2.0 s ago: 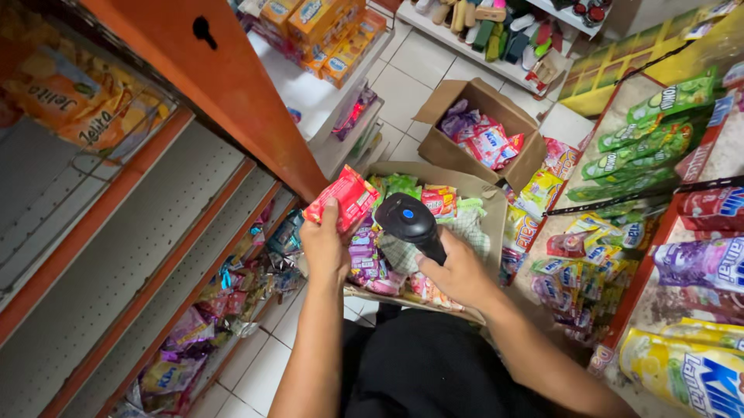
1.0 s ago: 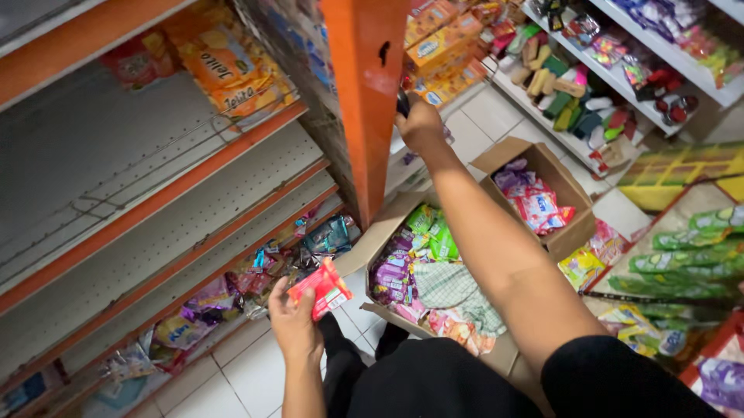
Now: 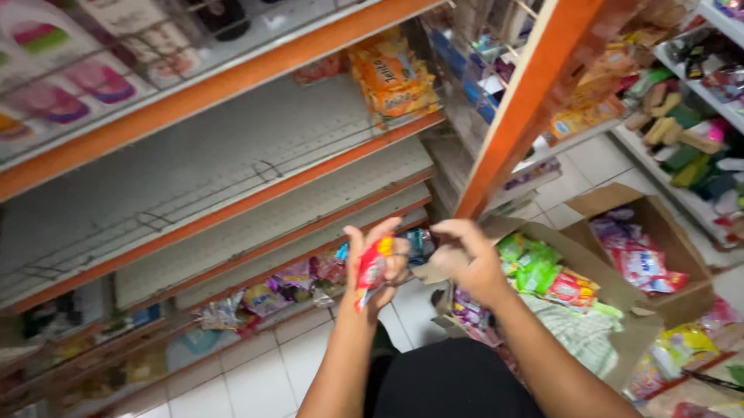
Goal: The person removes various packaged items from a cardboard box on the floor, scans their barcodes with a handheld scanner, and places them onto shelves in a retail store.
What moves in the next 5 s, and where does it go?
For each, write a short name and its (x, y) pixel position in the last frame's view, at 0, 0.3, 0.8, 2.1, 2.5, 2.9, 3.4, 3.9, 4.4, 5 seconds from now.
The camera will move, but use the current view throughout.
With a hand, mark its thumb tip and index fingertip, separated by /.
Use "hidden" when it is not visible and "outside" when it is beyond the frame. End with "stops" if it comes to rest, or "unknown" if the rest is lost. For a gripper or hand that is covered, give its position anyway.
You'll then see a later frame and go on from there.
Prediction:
green and white checked cloth: (572, 332) (572, 332) (572, 332) (572, 332) (572, 332) (593, 340) (591, 394) (662, 385) (659, 342) (618, 384)
red Jelita soap packet: (373, 266) (345, 244) (251, 17) hidden hidden hidden hidden hidden hidden hidden
red Jelita soap packet: hidden hidden hidden hidden hidden hidden hidden (555, 313) (566, 321) (586, 336)
left hand: (345, 231)/(391, 225) (290, 216)/(344, 211) (215, 179)/(264, 173) (423, 292)/(426, 306) (479, 360)/(472, 357) (500, 316)/(489, 324) (563, 317)/(562, 294) (552, 323)/(548, 312) (564, 348)/(573, 337) (569, 335)/(576, 331)
right hand: (441, 250)/(447, 227) (321, 267)/(320, 230) (233, 40)/(232, 8) (471, 312)/(477, 308) (512, 356)/(516, 354) (534, 357)/(536, 352) outside outside (583, 340)/(593, 324) (603, 354)/(574, 352)

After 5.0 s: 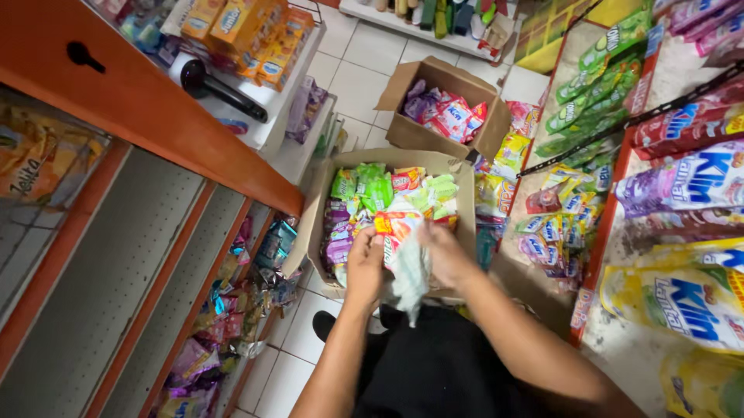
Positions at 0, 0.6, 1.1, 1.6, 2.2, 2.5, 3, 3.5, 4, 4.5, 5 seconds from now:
black handheld barcode scanner: (217, 89) (217, 89) (217, 89) (217, 89) (217, 89) (217, 89) (217, 89) (233, 103) (250, 118) (268, 134) (338, 242)
green and white checked cloth: (408, 265) (419, 215) (390, 230) (367, 234) (374, 224) (385, 222) (342, 252) stops
red Jelita soap packet: (393, 224) (382, 237) (372, 251) (351, 233) (344, 222) (342, 227) (292, 264) (210, 337) (192, 355) (214, 320) (269, 250)
left hand: (379, 236)/(385, 226) (353, 237)/(375, 223) (364, 259)/(378, 227) (353, 242)/(360, 222) (329, 227)/(341, 201) (311, 235)/(324, 210) (268, 277)/(271, 262) (193, 349)/(194, 332) (156, 376)/(181, 353) (179, 339)/(197, 316) (235, 260)/(255, 248)
right hand: (417, 223)/(402, 238) (378, 265)/(370, 239) (390, 196)/(389, 200) (364, 214)/(366, 213) (374, 208)/(382, 195) (387, 195)/(383, 193) (323, 251)/(316, 253) (235, 152)/(233, 152) (170, 107)/(150, 76) (276, 170)/(282, 151) (349, 277)/(345, 250)

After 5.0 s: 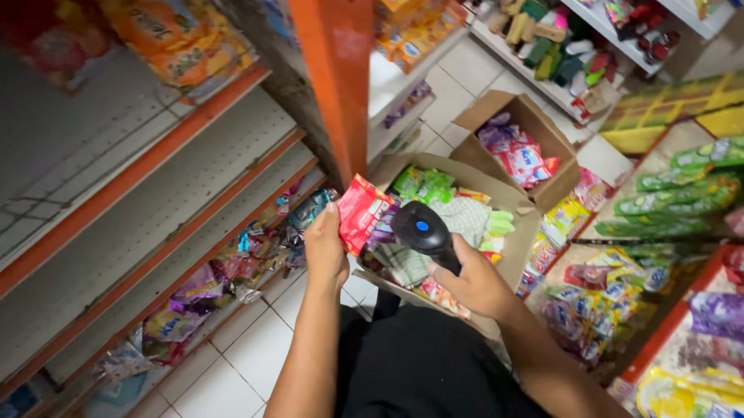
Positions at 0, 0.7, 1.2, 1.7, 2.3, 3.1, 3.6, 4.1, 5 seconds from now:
black handheld barcode scanner: (427, 235) (434, 235) (442, 235) (444, 225) (364, 61) hidden hidden hidden hidden
red Jelita soap packet: (362, 212) (373, 215) (370, 217) (368, 217) (295, 273) (227, 293) (161, 273) outside outside
left hand: (331, 206)/(349, 205) (379, 233)/(362, 200) (374, 240)/(358, 199) (373, 238)/(356, 201) (270, 272)/(278, 258) (160, 308)/(228, 249) (126, 270)/(154, 239) outside (9, 55)/outside
right hand: (431, 269)/(435, 245) (442, 272)/(440, 248) (458, 273)/(445, 240) (453, 260)/(444, 232) (352, 72)/(360, 56) (321, 49)/(323, 35) (312, 172)/(310, 172) outside outside

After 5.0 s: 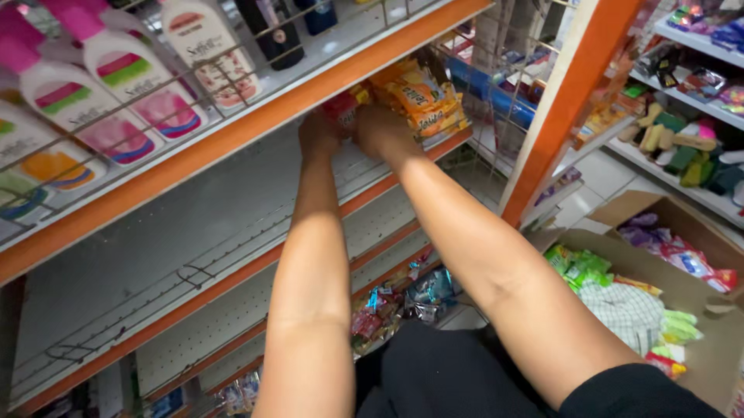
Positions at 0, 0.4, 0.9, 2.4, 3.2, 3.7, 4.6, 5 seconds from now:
green and white checked cloth: (621, 313) (621, 313) (621, 313) outside outside outside outside outside
red Jelita soap packet: (344, 109) (362, 110) hidden hidden hidden hidden hidden hidden
red Jelita soap packet: hidden hidden hidden hidden hidden hidden (708, 336) (712, 353)
left hand: (353, 127)/(327, 105) (341, 125)/(330, 112) (504, 279)/(498, 277) (646, 381)/(638, 356) (716, 381)/(725, 373) (710, 378)/(706, 374) (700, 332)/(709, 343) (743, 356)/(735, 346)
right hand: (358, 135)/(362, 126) (401, 203)/(402, 196) (608, 383)/(608, 384) outside outside outside/(737, 348) outside outside

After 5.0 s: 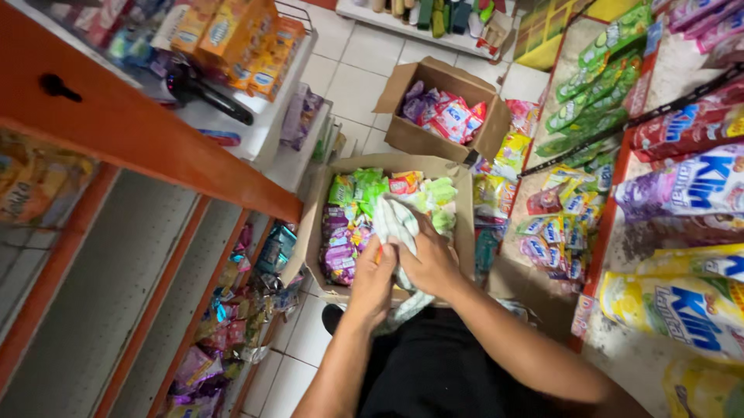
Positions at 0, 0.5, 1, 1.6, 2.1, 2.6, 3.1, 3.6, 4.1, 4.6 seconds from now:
black handheld barcode scanner: (206, 93) (206, 93) (206, 93) (273, 127) (333, 158) (357, 232) (340, 166) (201, 98) hidden hidden
green and white checked cloth: (398, 238) (442, 250) (420, 247) stops
red Jelita soap packet: (379, 254) (351, 243) (282, 272) (224, 296) (246, 261) (290, 216) (274, 249) (251, 348) (238, 384) (217, 330)
left hand: (393, 246)/(399, 227) (361, 265)/(350, 237) (262, 284)/(277, 252) (188, 317)/(213, 303) (210, 273)/(239, 268) (259, 226)/(279, 221) (246, 260)/(260, 256) (218, 351)/(242, 331) (188, 383)/(238, 325) (192, 338)/(206, 314)
right hand: (398, 240)/(395, 206) (438, 219)/(454, 203) (304, 144)/(312, 137) (180, 105)/(195, 92) (340, 193)/(342, 176) (360, 265)/(362, 248) (347, 195)/(352, 171) (191, 113)/(190, 94) (167, 103)/(171, 87) (170, 92)/(176, 72)

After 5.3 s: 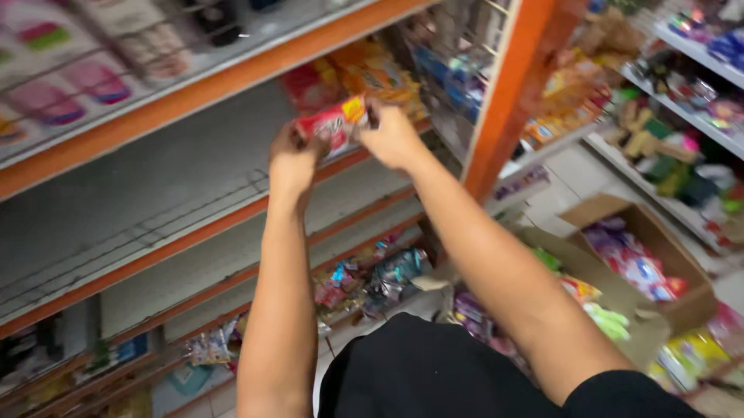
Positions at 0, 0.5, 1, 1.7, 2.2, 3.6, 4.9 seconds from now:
green and white checked cloth: (557, 378) (557, 378) (557, 378) (557, 378) (575, 362) (599, 340) (628, 363)
red Jelita soap packet: (332, 125) (311, 79) (317, 92) hidden hidden hidden hidden
left hand: (323, 134)/(318, 122) (311, 107)/(300, 89) (314, 111)/(299, 92) (374, 194)/(367, 196) (543, 346)/(534, 342) (592, 333)/(591, 341) (595, 309)/(604, 321)
right hand: (345, 126)/(349, 108) (337, 87)/(336, 59) (321, 118)/(323, 117) (529, 367)/(534, 363) (569, 366)/(569, 374) (628, 325)/(628, 328) (587, 365)/(603, 330)

